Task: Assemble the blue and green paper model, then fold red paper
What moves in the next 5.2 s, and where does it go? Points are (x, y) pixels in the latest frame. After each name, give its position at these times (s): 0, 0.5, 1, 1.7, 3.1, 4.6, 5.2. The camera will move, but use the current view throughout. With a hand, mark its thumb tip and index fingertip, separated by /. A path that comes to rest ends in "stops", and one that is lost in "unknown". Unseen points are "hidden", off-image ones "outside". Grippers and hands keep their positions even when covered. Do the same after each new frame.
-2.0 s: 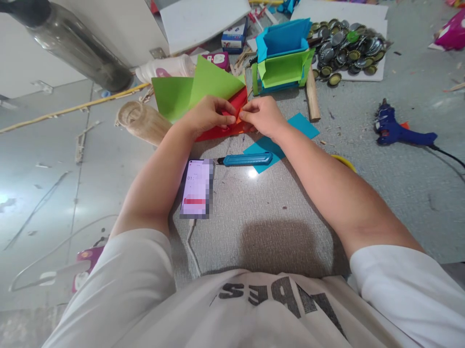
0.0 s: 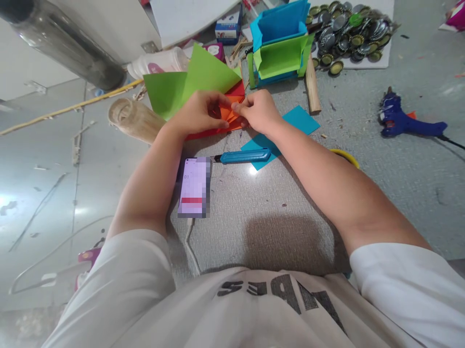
orange paper sheets: (231, 114) (229, 110) (232, 111) (230, 108) (230, 126) (231, 109) (236, 118)
left hand: (237, 127)/(230, 109) (233, 119)/(228, 108) (234, 127)/(228, 117) (231, 116)/(227, 87) (230, 122)/(230, 109) (234, 118)/(233, 102) (236, 120)/(235, 92)
right hand: (222, 103)/(236, 111) (222, 104)/(235, 111) (226, 107)/(239, 114) (227, 106)/(237, 100) (222, 109)/(234, 110) (225, 109)/(242, 116) (231, 107)/(244, 115)

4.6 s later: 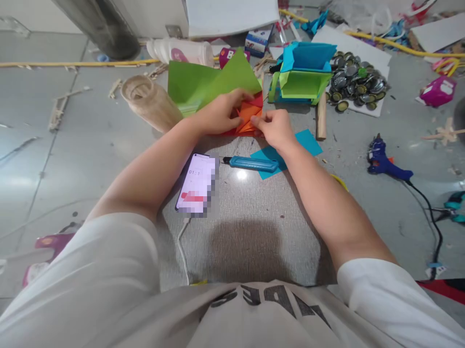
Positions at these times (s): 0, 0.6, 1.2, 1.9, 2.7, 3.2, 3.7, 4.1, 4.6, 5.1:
orange paper sheets: (248, 117) (250, 126) (256, 120) (252, 119) (250, 121) (250, 121) (250, 120) (249, 129) (249, 125) (249, 124)
left hand: (249, 126)/(251, 111) (252, 129)/(255, 102) (251, 135)/(255, 108) (251, 132)/(253, 105) (250, 133)/(257, 101) (250, 134)/(257, 103) (251, 133)/(257, 102) (251, 135)/(257, 100) (244, 131)/(252, 105) (242, 131)/(252, 105)
right hand: (241, 115)/(255, 125) (246, 114)/(258, 125) (242, 120)/(254, 128) (243, 120)/(253, 126) (244, 124)/(252, 125) stops

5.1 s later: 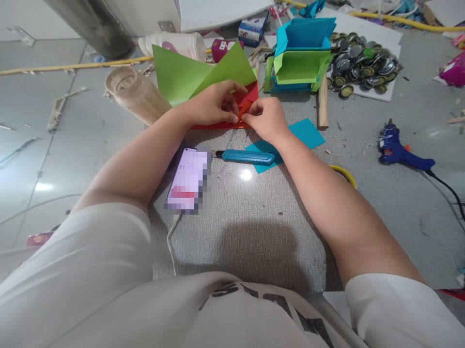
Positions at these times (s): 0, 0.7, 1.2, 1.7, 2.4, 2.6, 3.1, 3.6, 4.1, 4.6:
green paper sheet: (202, 73) (202, 72) (200, 74) (204, 72) (211, 75) stops
orange paper sheets: (243, 116) (245, 112) (243, 112) (242, 113) (242, 111) (242, 111) (240, 111) (239, 108) (241, 106) (242, 105)
left hand: (236, 124)/(246, 96) (238, 123)/(246, 96) (239, 121)/(247, 87) (242, 121)/(242, 108) (235, 120)/(240, 108) (233, 119)/(239, 106) (237, 118)/(236, 105) (230, 111)/(239, 92) (234, 130)/(237, 114) (234, 129)/(236, 114)
right hand: (237, 118)/(247, 117) (232, 116)/(247, 117) (237, 110)/(246, 115) (240, 112)/(248, 117) (242, 117)/(246, 112) (241, 115)/(246, 110) (238, 109)/(247, 108) (240, 103)/(249, 106) stops

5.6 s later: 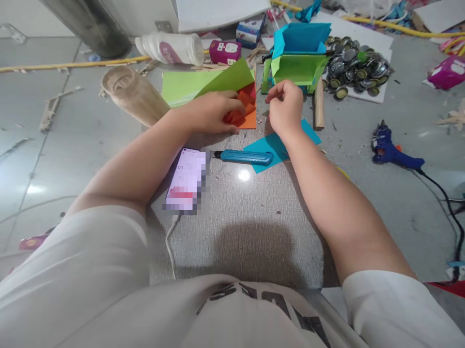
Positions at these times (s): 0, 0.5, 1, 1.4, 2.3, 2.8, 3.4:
red paper sheet: (247, 92) (250, 92) (249, 92) (217, 125) (231, 110) (240, 100) (256, 53)
green paper sheet: (211, 81) (211, 77) (212, 77) (214, 76) (214, 69) (207, 74) (218, 61)
orange paper sheets: (246, 114) (241, 111) (240, 111) (230, 116) (229, 111) (234, 127) (249, 118)
left hand: (233, 131)/(242, 122) (234, 129)/(239, 117) (236, 127)/(237, 119) (243, 100)/(230, 108) (229, 97)/(225, 96) (233, 126)/(238, 105) (229, 128)/(237, 96)
right hand: (265, 90)/(262, 96) (256, 107)/(256, 106) (249, 102)/(252, 103) (232, 108)/(234, 96) (242, 92)/(242, 96) (241, 105)/(242, 107) (266, 34)/(264, 54)

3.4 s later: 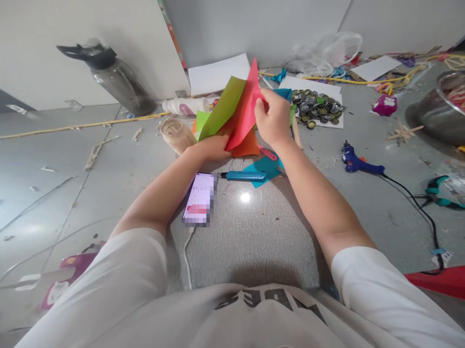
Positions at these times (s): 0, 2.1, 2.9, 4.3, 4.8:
red paper sheet: (246, 108) hidden (307, 163) (301, 121) (276, 164)
green paper sheet: (219, 111) (231, 131) stops
orange paper sheets: (246, 146) (222, 155) stops
blue utility knife: (243, 176) (254, 172) (255, 164) (285, 166) (265, 199)
left hand: (231, 155)/(235, 132) (248, 179)/(251, 174) (252, 171)/(251, 163) (289, 181)/(285, 155) (270, 199)/(282, 181)

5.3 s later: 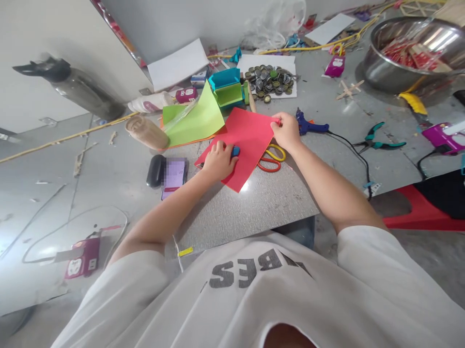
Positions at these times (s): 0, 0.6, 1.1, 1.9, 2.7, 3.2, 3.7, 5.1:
red paper sheet: (241, 143) (236, 145) (232, 144) (232, 138) (232, 139) (234, 136) (222, 147) (222, 147)
green paper sheet: (194, 118) (194, 118) (194, 118) (194, 118) (194, 118) (194, 118) (191, 119) (182, 131)
orange paper sheets: (193, 143) (193, 143) (193, 143) (193, 143) (193, 143) (193, 143) (190, 143) (184, 150)
yellow-handled scissors: (273, 153) (267, 154) (283, 149) (291, 149) (291, 149) (291, 149) (291, 149) hidden
red-handled scissors: (268, 164) (266, 164) (284, 160) (282, 158) (282, 158) (282, 158) (282, 158) hidden
left hand: (234, 157)/(232, 148) (241, 186)/(236, 172) (238, 184)/(235, 166) (240, 187)/(236, 169) (240, 188)/(236, 170) (240, 186)/(236, 169) (141, 124)/(104, 113) (153, 136)/(132, 126)
right hand: (272, 126)/(267, 122) (270, 163)/(266, 151) (288, 158)/(286, 142) (241, 134)/(236, 132) unknown

